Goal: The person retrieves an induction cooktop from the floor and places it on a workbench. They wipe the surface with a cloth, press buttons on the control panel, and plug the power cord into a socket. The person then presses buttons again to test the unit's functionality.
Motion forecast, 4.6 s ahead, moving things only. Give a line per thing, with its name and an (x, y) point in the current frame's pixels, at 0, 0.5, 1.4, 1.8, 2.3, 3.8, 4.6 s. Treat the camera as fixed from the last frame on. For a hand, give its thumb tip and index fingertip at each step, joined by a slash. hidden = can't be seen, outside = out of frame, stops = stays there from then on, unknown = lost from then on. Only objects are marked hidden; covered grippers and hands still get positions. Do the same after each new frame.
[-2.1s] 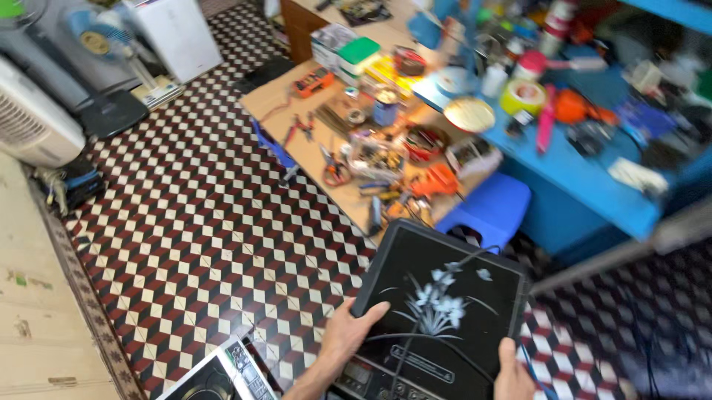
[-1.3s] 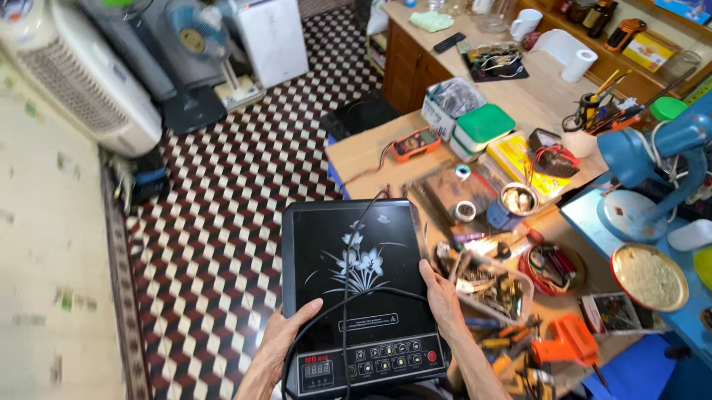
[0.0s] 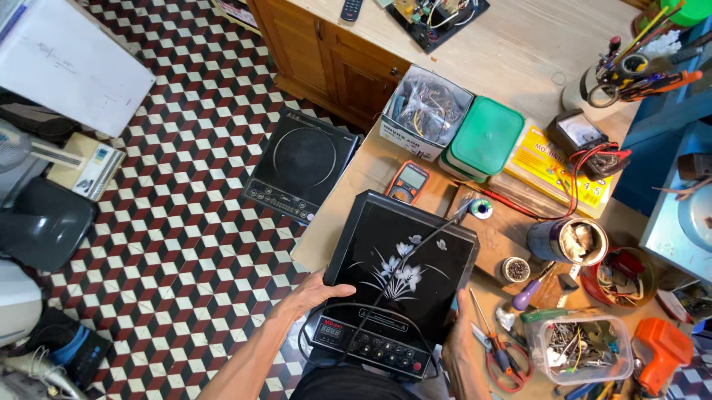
black induction cooktop with white flower print: (394, 283) (384, 286) (381, 306) (381, 297) (369, 263) (362, 253) (364, 256)
orange digital multimeter: (406, 184) (406, 184) (404, 189) (479, 107) (501, 117) stops
red and black multimeter test leads: (358, 224) (358, 224) (358, 224) (414, 180) (442, 190) (444, 187) (436, 192)
left hand: (351, 291)/(348, 267) (343, 301)/(338, 276) (345, 336)/(332, 311) (337, 323)/(331, 299) (335, 254)/(325, 248) (350, 217)/(333, 200) (434, 163)/(439, 173)
right hand: (462, 288)/(435, 287) (446, 277)/(427, 297) (389, 180)/(432, 176) (470, 101)/(510, 81) (496, 121)/(526, 115) (477, 178)/(463, 173) (388, 266)/(401, 277)

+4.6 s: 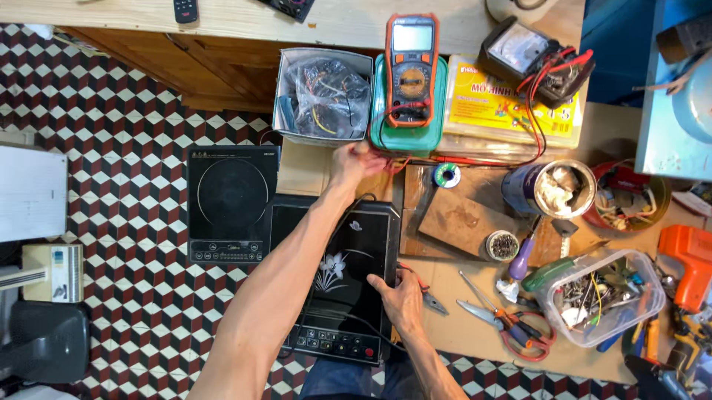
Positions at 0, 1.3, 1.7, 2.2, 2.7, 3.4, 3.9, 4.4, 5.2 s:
black induction cooktop with white flower print: (334, 280) (325, 292) stops
red and black multimeter test leads: (389, 164) (460, 99) (439, 142) (462, 123) (452, 27) stops
small round tin of screws: (502, 246) (502, 246) (502, 246) (502, 246) (505, 250) (680, 167) hidden hidden (639, 138)
round gold tin lid with red rim: outside outside outside outside outside outside outside outside (664, 288)
left hand: (370, 139)/(380, 147) (438, 46)/(450, 45) (369, 66)/(377, 62) (318, 95)/(348, 102) (300, 289)/(306, 282) (356, 290)/(355, 280) (405, 274)/(402, 265) (426, 272)/(418, 264) (432, 294)/(429, 286)
right hand: (368, 273)/(389, 273) (405, 175)/(413, 164) (480, 176)/(462, 178) (494, 52)/(493, 75) (497, 245)/(530, 223) (650, 160)/outside (635, 133)/(672, 122) outside (669, 322)/(660, 315)

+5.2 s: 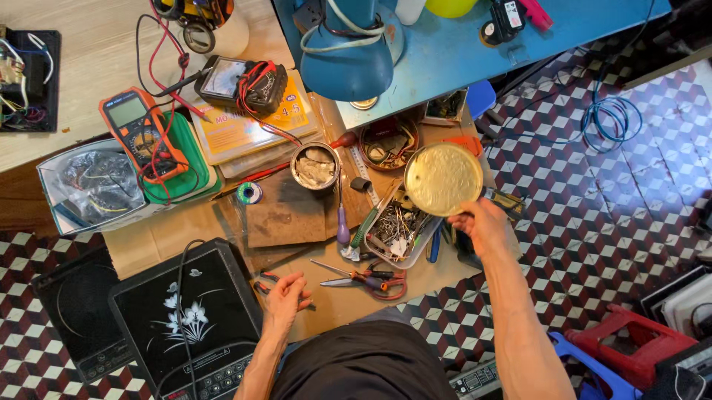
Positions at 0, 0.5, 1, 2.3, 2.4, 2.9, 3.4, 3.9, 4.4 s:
round gold tin lid with red rim: (443, 179) (422, 225) (425, 225) (419, 223) (419, 224) (411, 215) (451, 132) (450, 53) (413, 146)
left hand: (302, 274)/(305, 269) (311, 281)/(313, 274) (311, 285)/(314, 278) (308, 285)/(311, 279) (308, 285)/(311, 279) (308, 283)/(310, 276) (308, 269)/(312, 265) (290, 274)/(294, 270) (282, 296)/(287, 291)
right hand: (463, 200)/(459, 198) (442, 248)/(437, 244) (444, 249)/(441, 244) (440, 244)/(437, 239) (440, 244)/(439, 242) (418, 239)/(428, 244) (462, 159)/(458, 156) (455, 62)/(447, 57) (427, 153)/(429, 150)

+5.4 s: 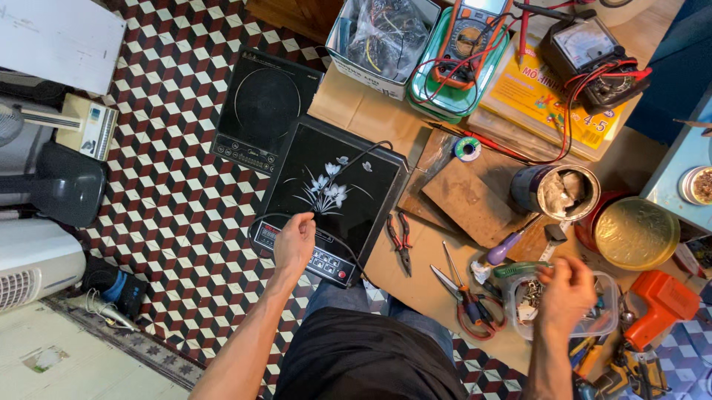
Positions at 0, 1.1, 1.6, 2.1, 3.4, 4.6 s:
small white cloth wad: (481, 271) (481, 271) (481, 271) (481, 271) (396, 250) (405, 229)
left hand: (315, 220)/(310, 214) (338, 222)/(333, 212) (331, 207)/(322, 204) (332, 177)/(325, 160) (315, 216)/(301, 197) (291, 252)/(297, 258)
right hand: (562, 257)/(562, 254) (397, 241)/(402, 205) (454, 285)/(459, 283) (546, 347)/(554, 340) (394, 247)/(397, 248) (402, 232)/(406, 226)

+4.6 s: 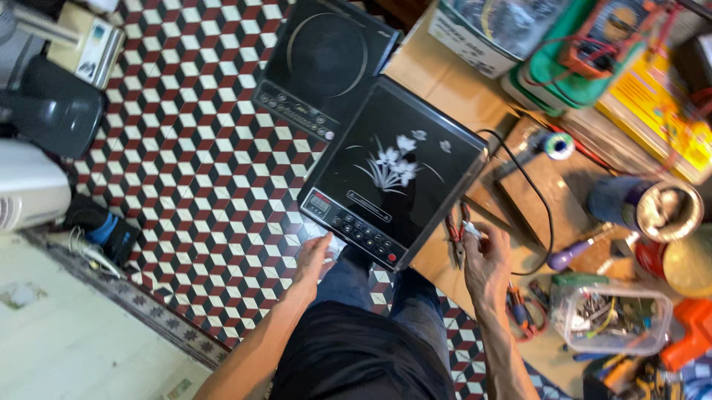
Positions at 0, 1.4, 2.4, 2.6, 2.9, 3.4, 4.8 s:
black induction cooktop with white flower print: (392, 173) (387, 170) (518, 280) (575, 313) (640, 350) (619, 335) (627, 335)
small white cloth wad: (472, 230) (460, 113) (638, 314) (658, 347) (683, 358) (670, 261) (570, 329)
left hand: (330, 232)/(330, 238) (309, 204)/(328, 198) (478, 211)/(488, 222) (597, 256)/(585, 263) (626, 270)/(600, 267) (587, 281)/(576, 271) (596, 250)/(595, 257)
right hand: (468, 232)/(472, 227) (458, 104)/(464, 104) (663, 319)/(648, 310) (689, 351)/(682, 342) outside/(709, 364) (666, 288)/(677, 272) (565, 345)/(579, 336)

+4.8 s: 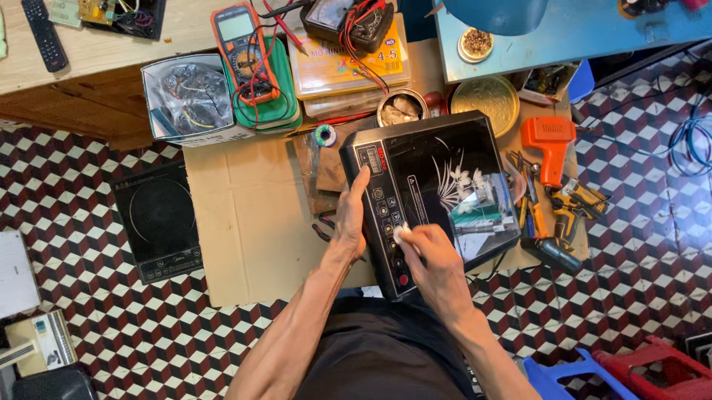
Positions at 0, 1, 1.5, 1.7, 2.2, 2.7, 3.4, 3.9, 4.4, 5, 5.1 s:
black induction cooktop with white flower print: (432, 202) (431, 214) (425, 214) (427, 215) (423, 220) (422, 220) (430, 218) stops
small white cloth wad: (399, 233) (433, 144) (499, 132) (428, 135) (499, 136) (495, 169) (496, 273) (423, 312) (506, 243) (499, 232) (521, 219)
left hand: (365, 171)/(382, 171) (365, 183)/(369, 183) (373, 192)/(377, 195) (369, 194)/(370, 194) (362, 200)/(361, 202) (362, 203)/(360, 202) (375, 201)/(374, 196) stops
right hand: (404, 247)/(404, 233) (437, 149)/(436, 142) (495, 128)/(494, 125) (439, 149)/(436, 140) (501, 133)/(498, 132) (498, 176)/(498, 172) (493, 276)/(498, 270) (415, 323)/(423, 309) (511, 252)/(512, 241) (504, 245)/(506, 233) (519, 230)/(518, 221)

